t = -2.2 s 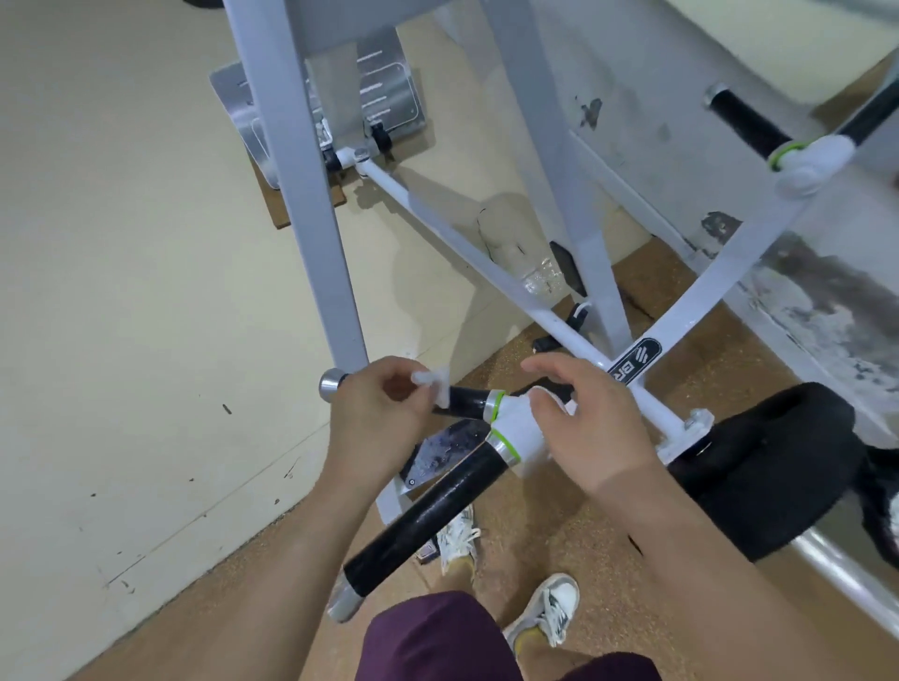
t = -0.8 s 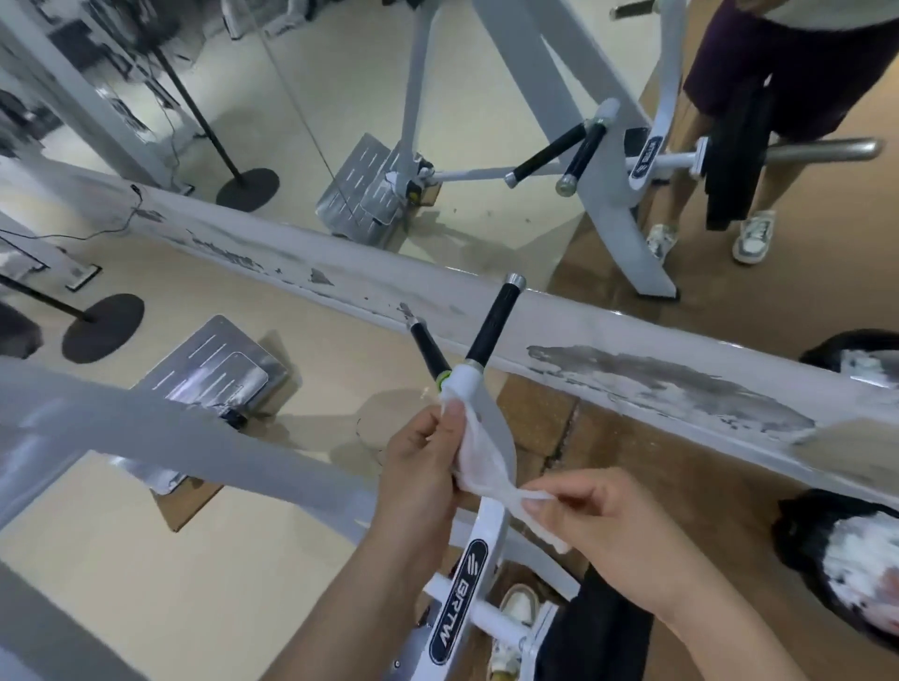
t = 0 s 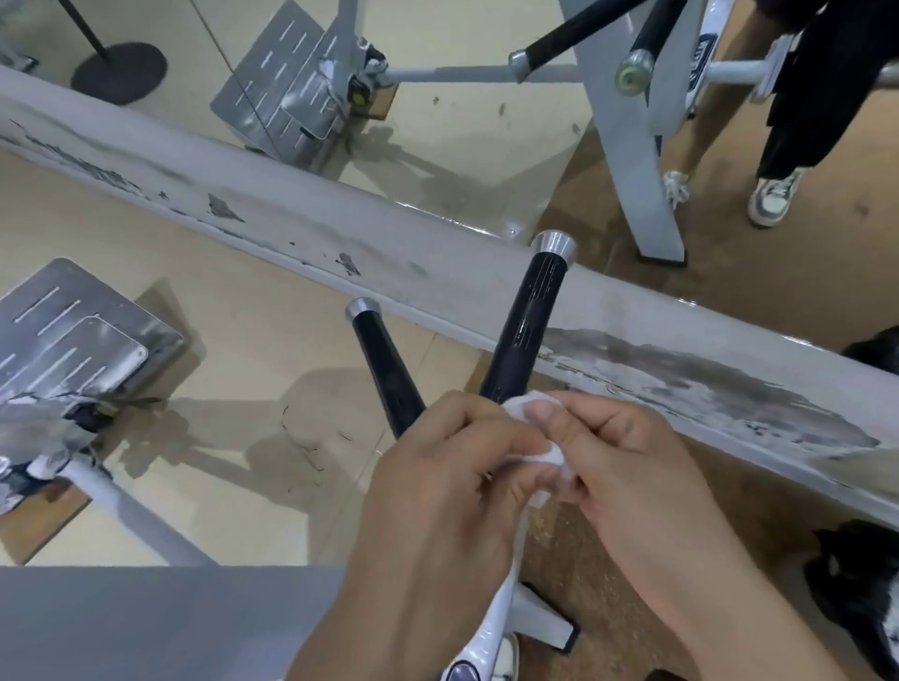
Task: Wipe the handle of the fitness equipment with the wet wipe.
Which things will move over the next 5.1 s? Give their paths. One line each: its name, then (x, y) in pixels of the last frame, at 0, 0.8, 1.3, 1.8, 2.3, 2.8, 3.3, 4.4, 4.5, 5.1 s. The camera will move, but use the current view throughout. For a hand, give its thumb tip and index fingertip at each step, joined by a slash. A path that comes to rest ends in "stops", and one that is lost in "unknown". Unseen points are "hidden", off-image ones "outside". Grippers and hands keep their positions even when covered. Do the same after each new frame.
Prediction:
white wet wipe: (535, 427) (496, 403) (458, 410) (494, 413) (485, 392) (517, 319) (510, 343) (531, 263) (536, 292) (554, 259)
left hand: (551, 462)/(552, 452) (490, 394)/(498, 406) (476, 393)/(481, 370) (478, 395)/(488, 362) (483, 398)/(500, 386) (490, 378)/(498, 351) (511, 365)/(523, 346) (523, 333)/(542, 281) (523, 317)/(548, 272) (559, 232)/(546, 240)
right hand: (526, 399)/(487, 424) (492, 408)/(491, 398) (486, 399)/(469, 410) (502, 396)/(480, 403) (505, 390)/(481, 391) (530, 307)/(515, 304) (518, 326)/(507, 329) (560, 244)/(558, 252) (553, 283)/(546, 291) (564, 247)/(563, 239)

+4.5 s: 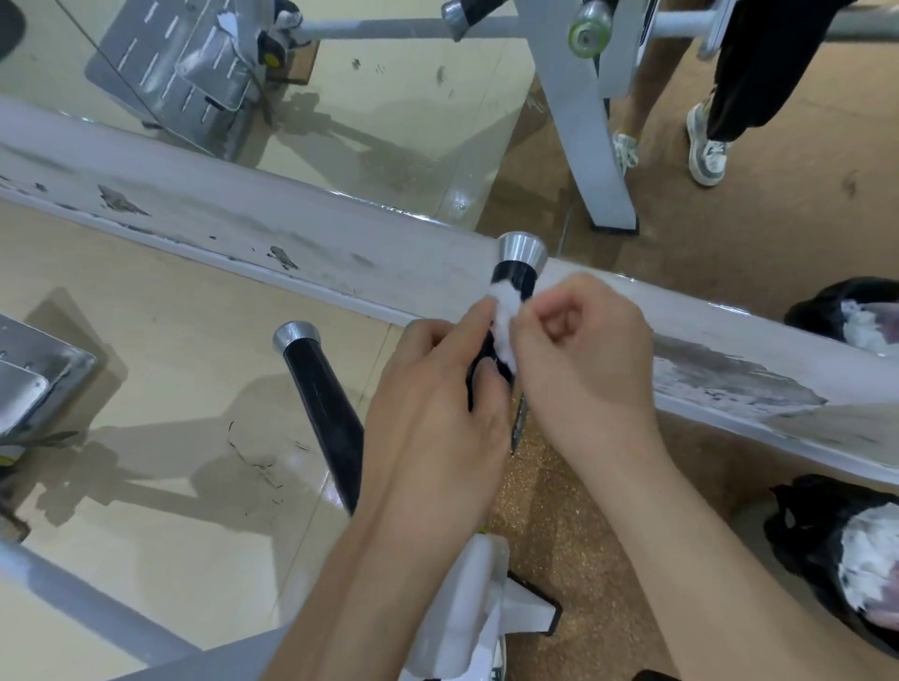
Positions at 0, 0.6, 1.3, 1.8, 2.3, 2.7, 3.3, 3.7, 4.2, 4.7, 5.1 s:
white wet wipe: (504, 317) (522, 272) (488, 271) (484, 267) (492, 284) (498, 302) (484, 311) (469, 349) (448, 402) (424, 464) (537, 525)
left hand: (492, 356)/(519, 298) (525, 239)/(510, 249) (541, 252)/(504, 266) (498, 259)/(493, 280) (486, 283)/(489, 293) (489, 316)/(489, 314) (477, 327)/(480, 327) (474, 336)/(494, 346) (448, 395)/(459, 420) (405, 463)/(404, 509) (500, 529)/(546, 507)
right hand: (523, 305)/(517, 317) (533, 256)/(531, 247) (538, 330)/(533, 277) (537, 327)/(533, 280) (521, 323)/(527, 265) (487, 335)/(517, 248) (491, 351)/(524, 258) (500, 370)/(519, 281) (495, 413)/(513, 325) (500, 440)/(509, 356) (543, 556)/(535, 494)

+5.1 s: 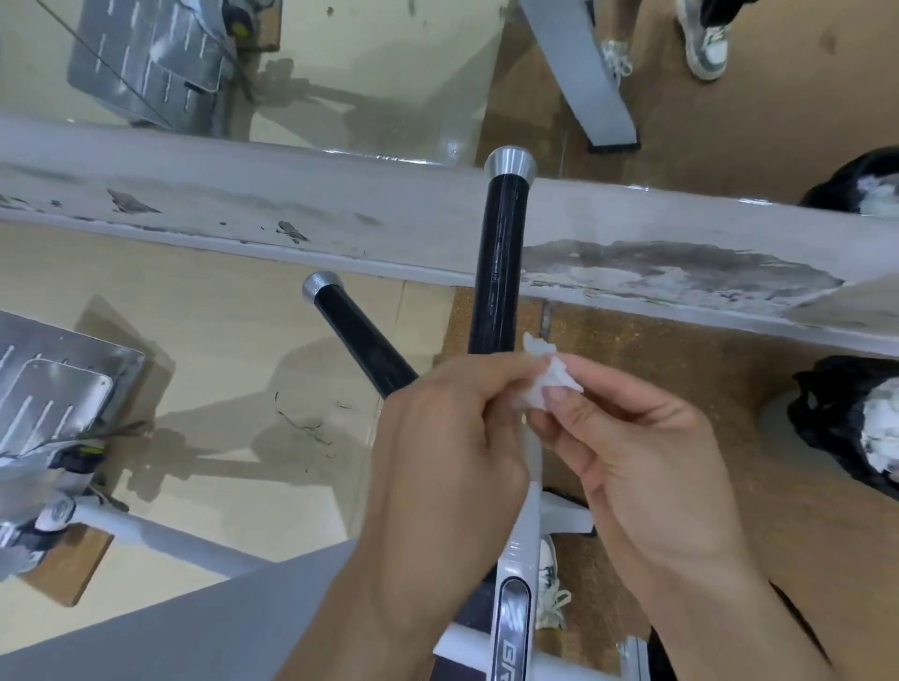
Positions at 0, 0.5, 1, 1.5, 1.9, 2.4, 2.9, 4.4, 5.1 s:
white wet wipe: (546, 375) (532, 350) (523, 352) (523, 349) (527, 295) (529, 281) (537, 215) (480, 151) (322, 269)
left hand: (516, 380)/(551, 358) (497, 332)/(494, 289) (494, 335)/(499, 288) (504, 334)/(499, 287) (508, 333)/(510, 274) (500, 334)/(497, 283) (518, 302)/(496, 250) (511, 298)/(491, 246) (329, 247)/(330, 261)
right hand: (554, 397)/(543, 356) (521, 362)/(533, 333) (512, 357)/(514, 334) (507, 363)/(515, 343) (523, 302)/(526, 288) (522, 290)/(525, 274) (527, 224)/(528, 208) (494, 140)/(485, 134) (332, 251)/(331, 254)

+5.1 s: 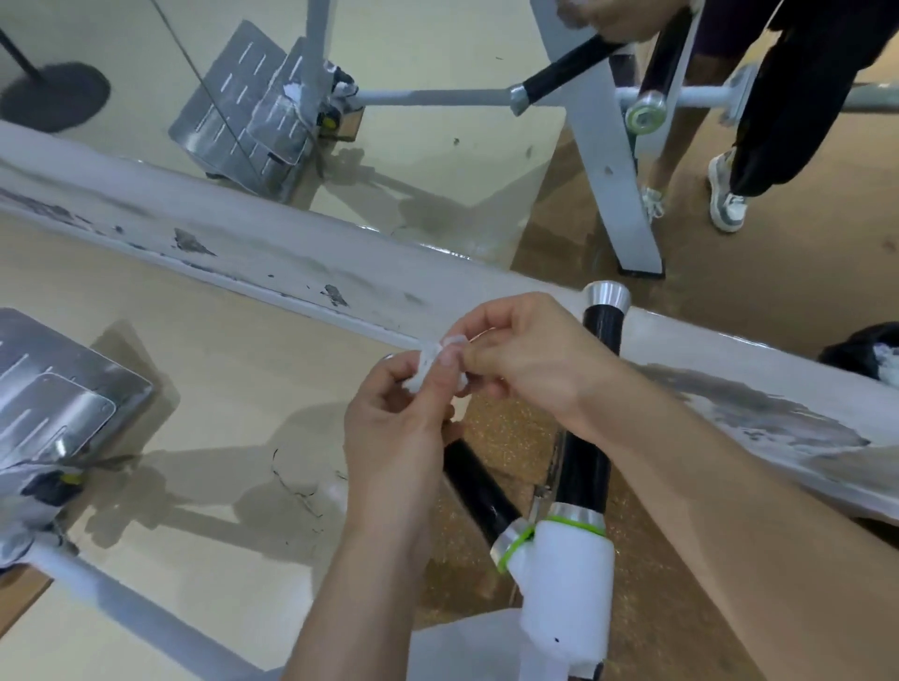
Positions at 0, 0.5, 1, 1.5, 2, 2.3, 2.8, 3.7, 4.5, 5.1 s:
white wet wipe: (435, 365) (481, 519) (490, 496) (471, 476) (450, 473) (444, 463) (406, 399) (409, 376) (367, 381) (378, 403)
left hand: (454, 349)/(446, 359) (504, 512)/(516, 511) (479, 484)/(494, 489) (469, 523)/(471, 482) (458, 495)/(447, 450) (446, 483)/(427, 434) (422, 439)/(414, 390) (424, 368)/(415, 378) (384, 372)/(381, 382) (386, 389)/(389, 397)
right hand: (445, 349)/(443, 351) (478, 478)/(474, 487) (476, 477)/(470, 479) (449, 470)/(451, 473) (445, 468)/(445, 478) (443, 453)/(440, 464) (403, 401)/(407, 404) (445, 386)/(414, 365) (415, 394)/(382, 354) (410, 398)/(393, 358)

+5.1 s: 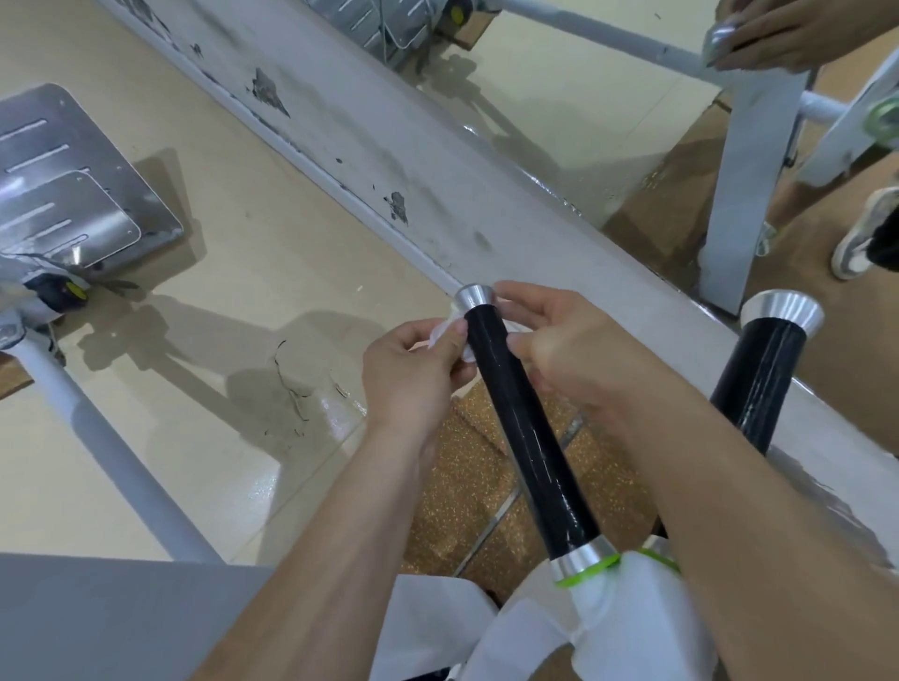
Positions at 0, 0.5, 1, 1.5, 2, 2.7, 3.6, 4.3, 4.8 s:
white wet wipe: (449, 334) (456, 357) (470, 365) (470, 385) (478, 433) (513, 531) (595, 533) (601, 524) (556, 472)
left hand: (465, 322)/(464, 333) (477, 343)/(479, 348) (482, 365)/(482, 344) (485, 374)/(488, 371) (496, 422)/(502, 424) (534, 529)/(538, 501) (632, 547)/(635, 521) (596, 494)/(581, 496) (555, 473)/(572, 454)
right hand: (493, 343)/(484, 290) (505, 348)/(490, 308) (525, 394)/(503, 343) (526, 396)/(509, 345) (537, 401)/(508, 356) (636, 460)/(577, 423) (608, 506)/(609, 508) (588, 515)/(584, 486) (558, 468)/(575, 460)

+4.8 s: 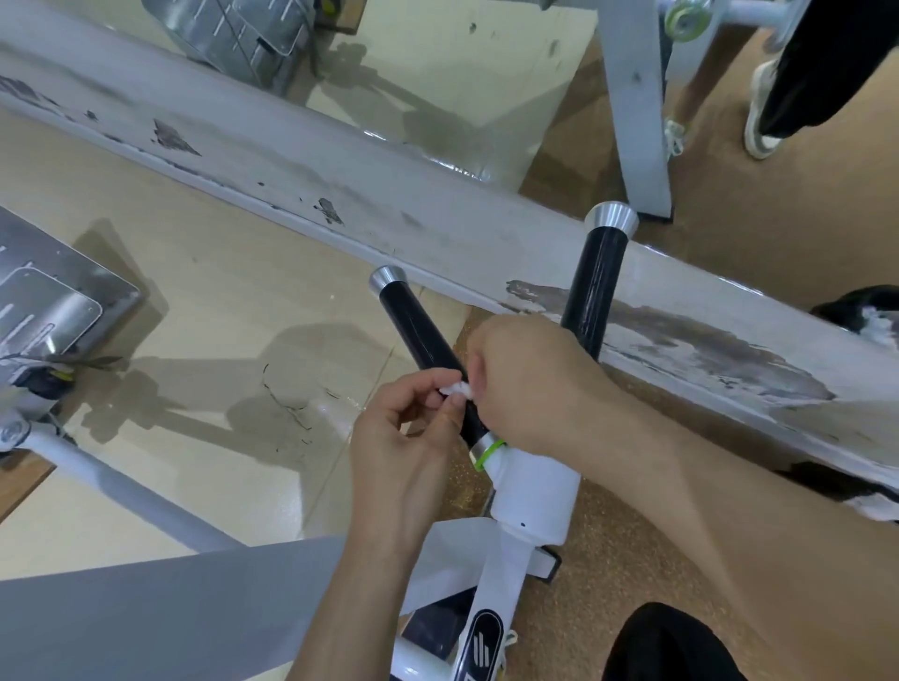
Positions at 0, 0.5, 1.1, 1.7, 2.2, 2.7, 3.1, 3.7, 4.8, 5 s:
white wet wipe: (458, 390) (447, 358) (457, 328) (438, 320) (442, 327) (418, 285) (377, 284) (360, 310) (444, 408) outside
left hand: (458, 391)/(463, 374) (457, 381)/(450, 346) (454, 307)/(449, 300) (435, 364)/(406, 317) (438, 358)/(403, 301) (441, 360)/(414, 293) (370, 291)/(350, 258) (354, 308)/(357, 313) (433, 348)/(439, 370) outside
right hand: (460, 387)/(470, 378) (450, 350)/(444, 349) (469, 343)/(459, 306) (430, 320)/(434, 316) (438, 324)/(434, 316) (429, 295)/(425, 295) (399, 277)/(372, 280) (424, 267)/(397, 258) (449, 420)/(441, 368) (846, 666)/(816, 653)

